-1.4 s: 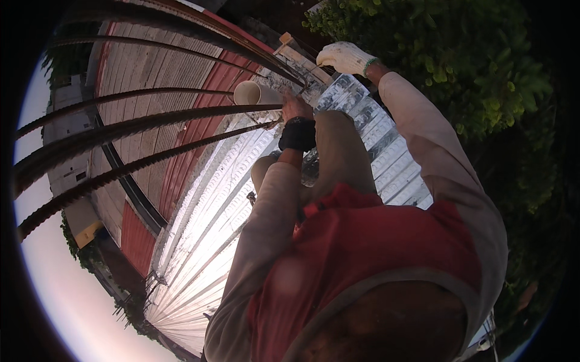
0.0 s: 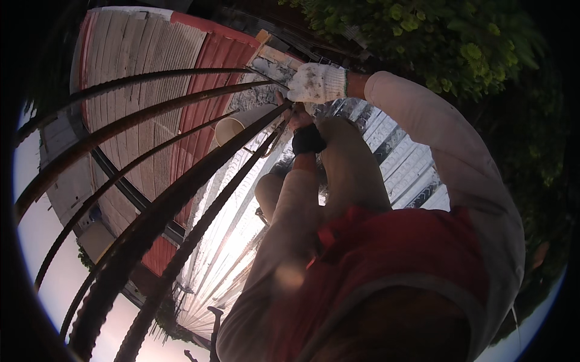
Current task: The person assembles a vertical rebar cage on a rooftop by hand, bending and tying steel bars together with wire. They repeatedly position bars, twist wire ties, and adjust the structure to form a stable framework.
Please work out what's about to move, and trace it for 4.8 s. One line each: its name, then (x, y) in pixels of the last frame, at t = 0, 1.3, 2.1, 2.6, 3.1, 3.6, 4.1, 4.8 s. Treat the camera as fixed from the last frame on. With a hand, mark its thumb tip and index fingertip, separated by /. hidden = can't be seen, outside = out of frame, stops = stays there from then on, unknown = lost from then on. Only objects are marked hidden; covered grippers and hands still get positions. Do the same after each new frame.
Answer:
small black bundle of tie wire: hidden (300, 114) (308, 119) (310, 118) (307, 114) (296, 188) hidden hidden
left hand: (299, 100)/(281, 95) (290, 108)/(289, 105) (300, 107)/(298, 102) (303, 105)/(301, 98) (295, 105)/(298, 101) (288, 180)/(288, 169) (266, 225)/(265, 221) (279, 215)/(269, 218)
right hand: (300, 100)/(295, 98) (302, 98)/(301, 95) (307, 110)/(302, 101) (305, 109)/(303, 103) (306, 107)/(301, 101) (300, 101)/(304, 98) (303, 125)/(305, 131) (369, 144)/(371, 147)

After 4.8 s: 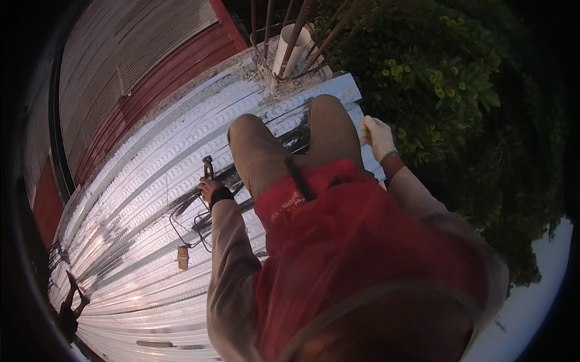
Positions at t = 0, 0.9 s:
long steel tying pincers: (208, 171) (220, 134)
left hand: (216, 182)/(204, 181) (218, 150)/(230, 146)
right hand: (365, 118)/(363, 124) (262, 160)/(260, 164)

